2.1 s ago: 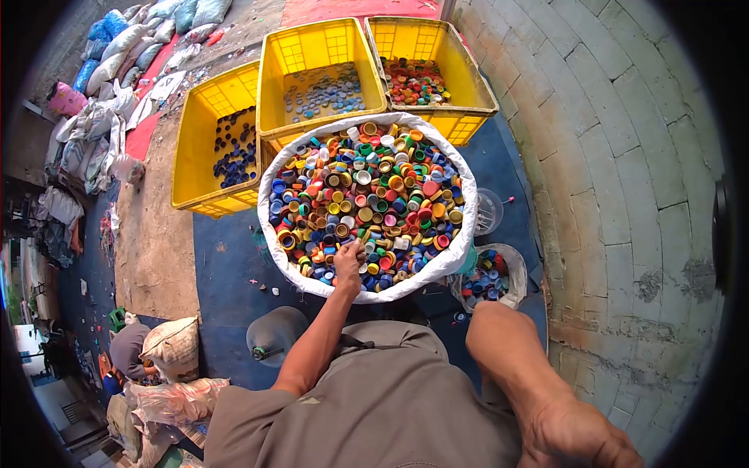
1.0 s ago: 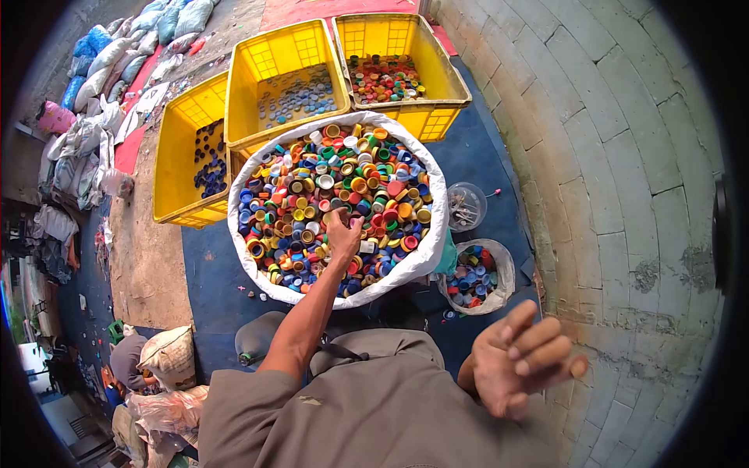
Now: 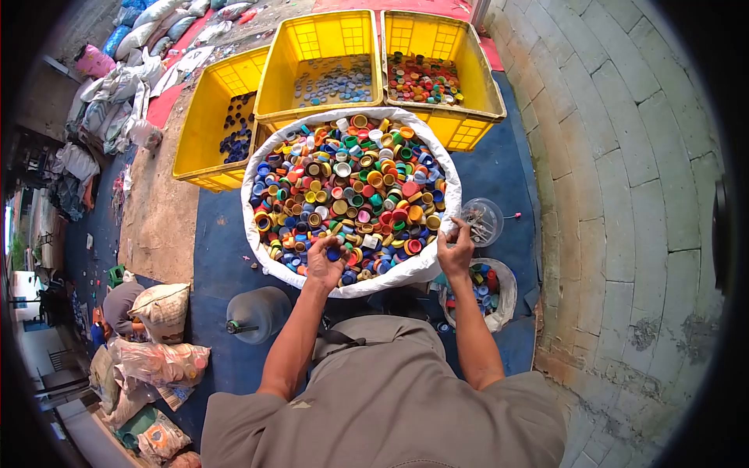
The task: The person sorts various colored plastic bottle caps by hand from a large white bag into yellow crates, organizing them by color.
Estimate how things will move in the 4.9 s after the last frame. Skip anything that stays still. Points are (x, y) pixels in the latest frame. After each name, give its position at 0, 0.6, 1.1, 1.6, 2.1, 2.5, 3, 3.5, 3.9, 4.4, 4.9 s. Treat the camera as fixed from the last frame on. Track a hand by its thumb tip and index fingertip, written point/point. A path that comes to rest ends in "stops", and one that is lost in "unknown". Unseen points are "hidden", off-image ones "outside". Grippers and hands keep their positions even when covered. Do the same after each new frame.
handful of dark blue caps: (334, 252) hidden hidden hidden (351, 228) (311, 241) (308, 270) (320, 255) (297, 266) (264, 267) (152, 174)
handful of dark blue caps: hidden hidden hidden (416, 262) (401, 272) (392, 265) (381, 256) (369, 246) (336, 256) (282, 263) (173, 145)
left hand: (328, 237)/(333, 237) (318, 259)/(317, 261) (367, 259)/(364, 251) (361, 245)/(352, 228) (358, 233)/(353, 220) (301, 233)/(310, 226) (303, 253)/(313, 251) (310, 241)/(324, 236) (287, 253)/(300, 249) (260, 260)/(262, 257) (139, 179)/(163, 163)
right hand: (441, 234)/(453, 218) (440, 207)/(441, 183) (424, 211)/(434, 197) (423, 253)/(421, 242) (398, 258)/(399, 252) (370, 255)/(367, 241) (367, 252)/(362, 236) (368, 240)/(365, 231) (336, 251)/(332, 243) (287, 257)/(278, 248) (197, 148)/(200, 141)

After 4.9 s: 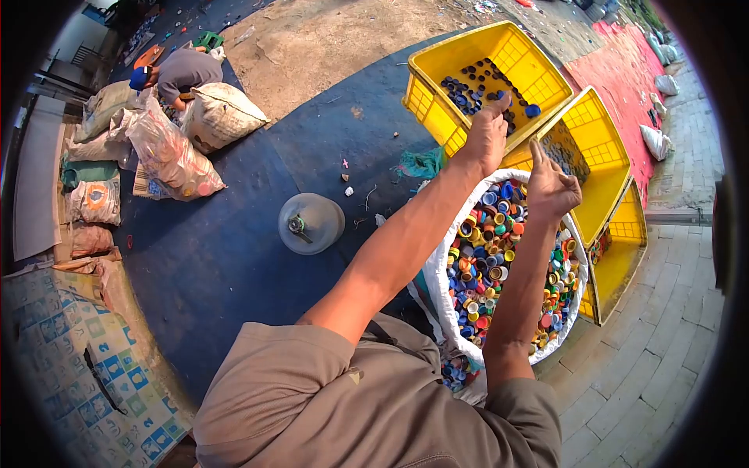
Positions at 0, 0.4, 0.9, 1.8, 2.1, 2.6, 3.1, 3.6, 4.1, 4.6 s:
handful of dark blue caps: hidden hidden hidden hidden (486, 272) (479, 279) (430, 289) (433, 298) hidden hidden
handful of dark blue caps: hidden hidden hidden hidden (506, 339) (501, 319) (494, 297) (487, 273) (515, 327) hidden
left hand: (503, 94)/(504, 100) (459, 208)/(463, 209) (465, 282)/(460, 273) (472, 294)/(488, 271) (472, 294)/(487, 273) (483, 277)/(486, 267) (434, 272)/(440, 273) (444, 285)/(445, 283) (463, 299)/(475, 290) (457, 299)/(477, 290)
right hand: (564, 176)/(548, 148) (511, 251)/(517, 226) (511, 322)/(516, 316) (508, 337)/(508, 332) (504, 338)/(505, 332) (494, 327)/(496, 323) (469, 298)/(481, 286) (474, 289)/(484, 277) (515, 330)/(518, 318) (491, 357)/(498, 337)

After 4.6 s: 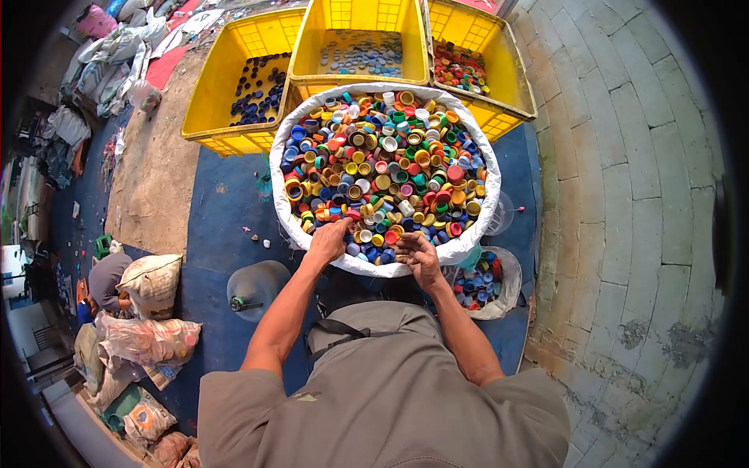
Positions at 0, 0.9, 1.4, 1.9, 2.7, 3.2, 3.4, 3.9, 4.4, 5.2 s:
handful of dark blue caps: hidden (332, 242) (335, 248) (372, 237) (376, 232) (353, 239) (328, 234) hidden hidden hidden
handful of dark blue caps: hidden hidden hidden (467, 247) (452, 230) (407, 235) (380, 234) hidden hidden hidden
left hand: (343, 244)/(350, 221) (322, 225)/(339, 226) (332, 230)/(342, 228) (374, 216)/(384, 219) (371, 213)/(386, 213) (347, 219)/(358, 218) (318, 218)/(329, 218) (217, 144)/(230, 142) (320, 231)/(299, 236) (314, 246)/(319, 238)
right hand: (414, 258)/(403, 236) (404, 224)/(422, 213) (407, 217)/(418, 211) (470, 228)/(470, 230) (442, 228)/(447, 217) (415, 226)/(403, 219) (384, 224)/(374, 219) (319, 140)/(321, 114) (462, 246)/(470, 254) (439, 265)/(436, 253)

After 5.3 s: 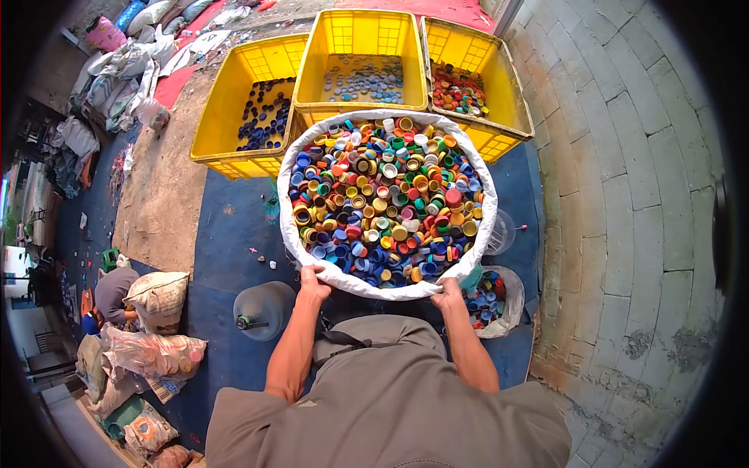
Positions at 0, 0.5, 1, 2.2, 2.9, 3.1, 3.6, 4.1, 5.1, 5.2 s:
left hand: (320, 264)/(322, 258) (321, 266)/(321, 262) (318, 261)/(317, 262) (367, 164)/(350, 159) (353, 159)/(343, 146) (367, 134)/(345, 125) (388, 123)/(373, 121) (393, 171)/(382, 162) (343, 235)/(323, 214) (342, 240)/(321, 219)
right hand: (436, 279)/(436, 275) (438, 283)/(436, 274) (444, 281)/(442, 274) (405, 160)/(422, 153) (415, 157)/(426, 141) (406, 135)/(428, 124) (387, 135)/(398, 121) (393, 183)/(394, 167) (406, 229)/(402, 202) (399, 230)/(390, 202)

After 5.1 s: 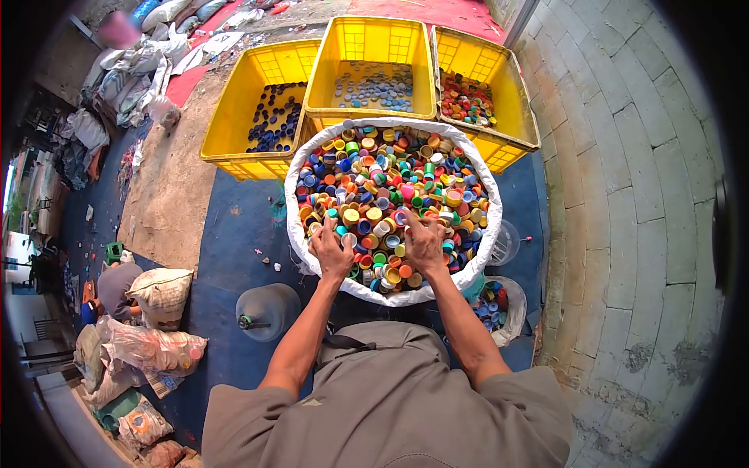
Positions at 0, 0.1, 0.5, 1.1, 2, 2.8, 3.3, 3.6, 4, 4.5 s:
handful of gold caps: hidden hidden (332, 244) (330, 242) (328, 238) (331, 275) (391, 277) (393, 277) (391, 278) (403, 243)
handful of gold caps: hidden hidden hidden (424, 260) (401, 252) (418, 246) (429, 243) (433, 262) (436, 262) (450, 254)
left hand: (349, 239)/(329, 217) (348, 244)/(327, 222) (346, 253)/(325, 235) (358, 225)/(334, 199) (315, 233)/(332, 225) (332, 253)/(331, 253) (392, 285)/(393, 268) (392, 286)/(392, 273) (397, 271)/(388, 268) (398, 230)/(411, 229)
right hand: (410, 235)/(407, 209) (404, 236)/(396, 208) (400, 236)/(385, 208) (431, 264)/(423, 243) (396, 255)/(401, 240) (375, 243)/(364, 227) (435, 231)/(426, 223) (444, 253)/(433, 245) (447, 254)/(435, 246) (453, 265)/(453, 236)

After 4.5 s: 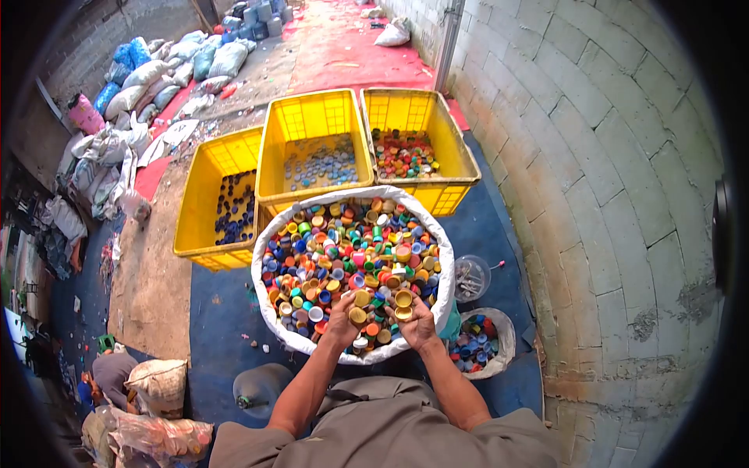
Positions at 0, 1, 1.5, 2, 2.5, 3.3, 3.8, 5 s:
gray bottle cap: hidden hidden hidden hidden hidden hidden (335, 297) (300, 347)
gray bottle cap: hidden hidden hidden hidden hidden (322, 257) (355, 274) hidden
left hand: (351, 296)/(364, 292) (343, 206)/(353, 206) (361, 350)/(356, 348) (343, 293)/(341, 286) (327, 306)/(312, 287) (317, 309)/(306, 300) (340, 296)/(332, 290) (293, 334)/(298, 336)
right hand: (409, 315)/(403, 289) (426, 231)/(428, 221) (374, 353)/(372, 345) (362, 294)/(359, 287) (377, 290)/(372, 279) (333, 285)/(327, 260) (343, 303)/(342, 274) (345, 294)/(332, 274)

